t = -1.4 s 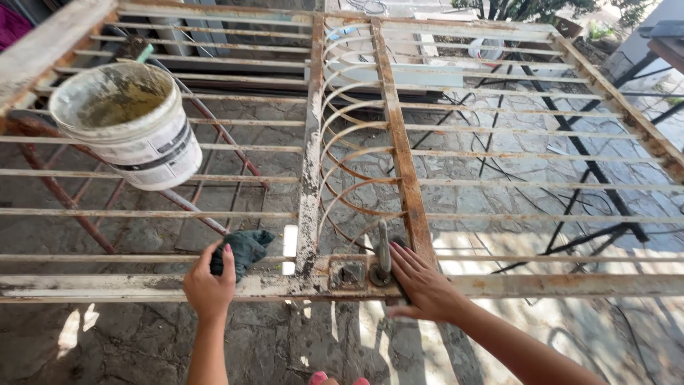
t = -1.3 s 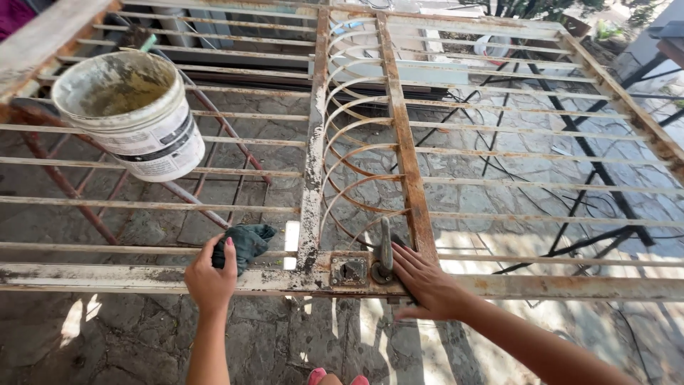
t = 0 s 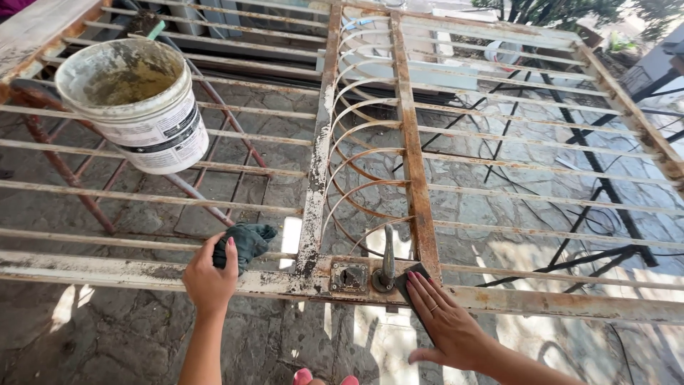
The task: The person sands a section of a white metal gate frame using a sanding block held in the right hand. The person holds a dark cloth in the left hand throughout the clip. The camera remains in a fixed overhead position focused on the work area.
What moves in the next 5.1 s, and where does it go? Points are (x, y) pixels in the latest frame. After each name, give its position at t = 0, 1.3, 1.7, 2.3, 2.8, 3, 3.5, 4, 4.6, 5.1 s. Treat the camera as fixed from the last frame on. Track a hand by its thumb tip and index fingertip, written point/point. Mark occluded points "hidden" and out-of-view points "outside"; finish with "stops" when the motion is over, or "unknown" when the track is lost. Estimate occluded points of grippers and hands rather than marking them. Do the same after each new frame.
dark gray sandpaper pad: (415, 284) (404, 276) (422, 279) (403, 272) (429, 276) (406, 274) (423, 273) (405, 276) (412, 260) (404, 266)
dark green cloth: (245, 245) (239, 240) (240, 238) (240, 237) (241, 239) (244, 238) (244, 238) (242, 241) (235, 236) (235, 232)
right hand: (407, 361)/(407, 284) (361, 320)/(400, 267) (375, 310)/(415, 260) (363, 317)/(399, 259) (388, 316)/(424, 260) (364, 329)/(398, 263) (386, 311)/(419, 256) (355, 322)/(402, 267) (362, 276)/(413, 246) (361, 305)/(400, 257)

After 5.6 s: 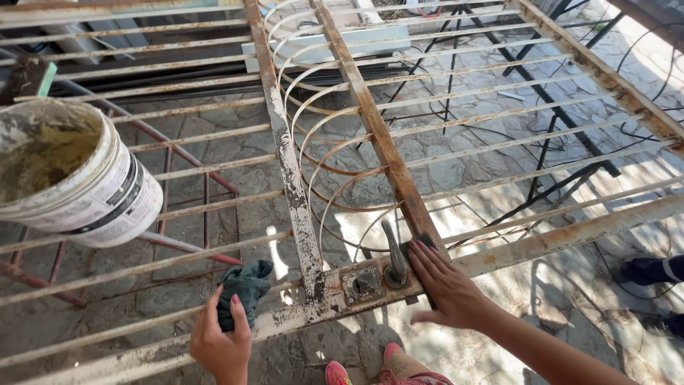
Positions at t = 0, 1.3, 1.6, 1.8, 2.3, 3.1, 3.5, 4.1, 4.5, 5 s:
dark gray sandpaper pad: (421, 257) (427, 269) (424, 272) (421, 268) (409, 274) (410, 264) (420, 246) (400, 273) (415, 270) (407, 304)
dark green cloth: (244, 290) (254, 291) (252, 288) (252, 278) (233, 278) (224, 278) (226, 275) (226, 274) (228, 280) (235, 289)
left hand: (234, 298)/(223, 290) (229, 291)/(223, 288) (229, 292)/(222, 287) (232, 286)/(222, 279) (218, 289)/(209, 281) (215, 292)/(206, 282) (214, 291)/(206, 281) (214, 290)/(204, 281) (211, 295)/(203, 286) (216, 305)/(209, 294)
right hand: (410, 321)/(409, 251) (397, 329)/(414, 264) (389, 328)/(413, 266) (385, 325)/(410, 262) (356, 321)/(398, 264) (384, 300)/(395, 256) (412, 269)/(409, 246) (410, 294)/(402, 276) (427, 297)/(415, 273) (422, 333)/(409, 309)

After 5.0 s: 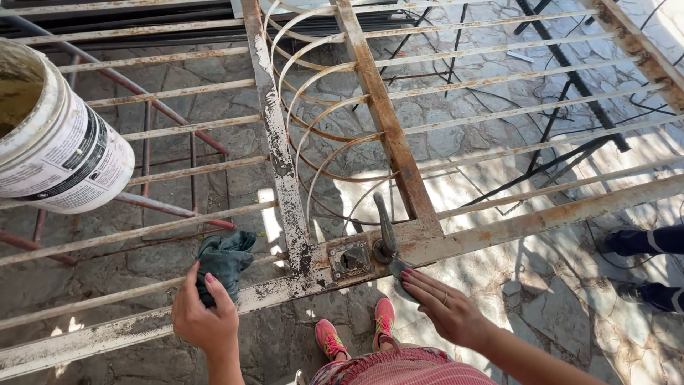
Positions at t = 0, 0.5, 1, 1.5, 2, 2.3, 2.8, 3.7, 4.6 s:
dark gray sandpaper pad: (404, 278) (389, 274) (395, 263) (396, 259) (359, 265) (370, 283) (365, 277) (347, 268) (337, 277)
dark green cloth: (224, 263) (220, 270) (204, 267) (245, 263) (247, 279) stops
left hand: (206, 278)/(199, 266) (211, 281)/(201, 268) (233, 276)/(215, 265) (270, 268)/(243, 247) (340, 264)/(345, 270) (353, 248)/(351, 258) (344, 241)/(336, 253) (362, 319)/(357, 249) (346, 288)/(352, 262)
right hand: (418, 307)/(406, 284) (392, 284)/(399, 252) (400, 263)/(410, 228) (403, 262)/(412, 228) (346, 311)/(358, 275) (364, 296)/(370, 276) (365, 288)/(365, 256) (361, 321)/(376, 272) (403, 310)/(414, 272)

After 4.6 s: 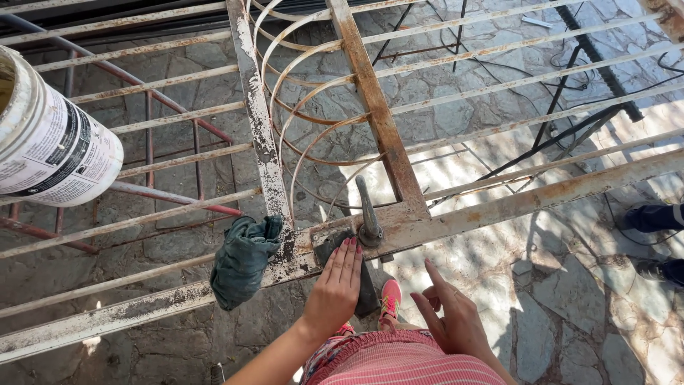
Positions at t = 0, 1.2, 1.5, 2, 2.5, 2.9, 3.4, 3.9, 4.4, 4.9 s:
dark gray sandpaper pad: (346, 267) (332, 282) (324, 267) (322, 264) (326, 271) (327, 253) (334, 270) (334, 261) (333, 242) (327, 249)
left hand: (356, 278)/(361, 252) (387, 346)/(344, 257) (394, 308)/(343, 249) (393, 303)/(339, 247) (403, 307)/(343, 254) (395, 281)/(343, 233) (412, 308)/(353, 254) (407, 310)/(357, 249) (402, 291)/(351, 226) (395, 301)/(351, 232)
right hand: (415, 300)/(426, 261) (433, 304)/(436, 265) (423, 302)/(424, 262) (430, 296)/(428, 255) (407, 217)/(417, 179) (400, 227)/(413, 178) (411, 222)/(418, 175) (407, 227)/(413, 179) (409, 227)/(416, 181) (406, 222)/(420, 182)

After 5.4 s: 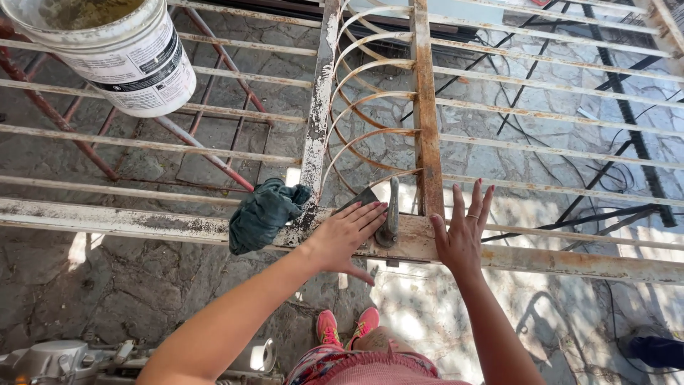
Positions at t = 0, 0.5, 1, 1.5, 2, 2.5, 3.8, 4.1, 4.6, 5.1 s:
dark gray sandpaper pad: (358, 210) (351, 216) (349, 248) (350, 234) (352, 257) (343, 236) (343, 234) (345, 237) (357, 248) (373, 259)
left hand: (372, 290)/(385, 217) (364, 307)/(372, 230) (406, 294)/(373, 229) (396, 287)/(379, 217) (412, 311)/(379, 243) (407, 289)/(374, 221) (406, 288)/(370, 219) (419, 286)/(369, 218) (404, 286)/(371, 228) (425, 264)/(366, 236)
right hand: (428, 213)/(454, 186) (431, 213)/(457, 187) (434, 219)/(458, 186) (436, 220)/(453, 188) (439, 223)/(456, 190) (430, 221)/(452, 186) stops

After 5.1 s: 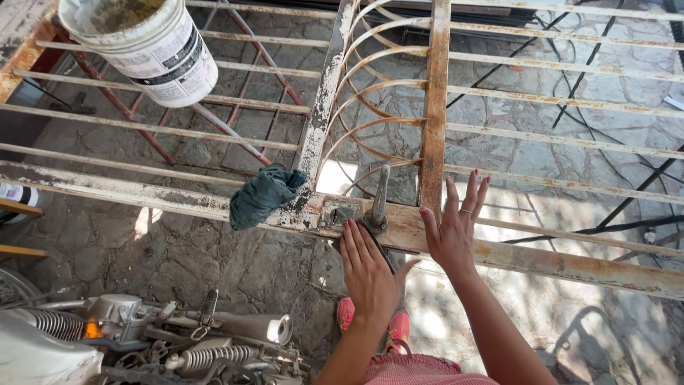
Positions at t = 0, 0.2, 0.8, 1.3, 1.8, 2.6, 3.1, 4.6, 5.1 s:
dark gray sandpaper pad: (366, 249) (371, 255) (331, 225) (353, 225) (356, 233) (413, 254) (432, 223) (455, 225) (466, 213)
dark green cloth: (265, 195) (265, 195) (265, 195) (265, 195) (265, 195) (265, 195) (271, 182) (266, 186) (263, 185)
left hand: (419, 259)/(359, 225) (438, 277)/(375, 233) (378, 256)/(332, 205) (411, 267)/(368, 210) (402, 268)/(369, 218) (419, 281)/(412, 238) (298, 173)/(285, 158) (288, 169)/(282, 159) (284, 168)/(279, 161)
right hand: (423, 209)/(446, 178) (421, 209)/(444, 176) (422, 218)/(445, 186) (419, 218)/(443, 186) (420, 216)/(445, 186) (411, 245)/(408, 240) (432, 231)/(422, 210) (404, 250)/(423, 205) (486, 239)/(476, 213)

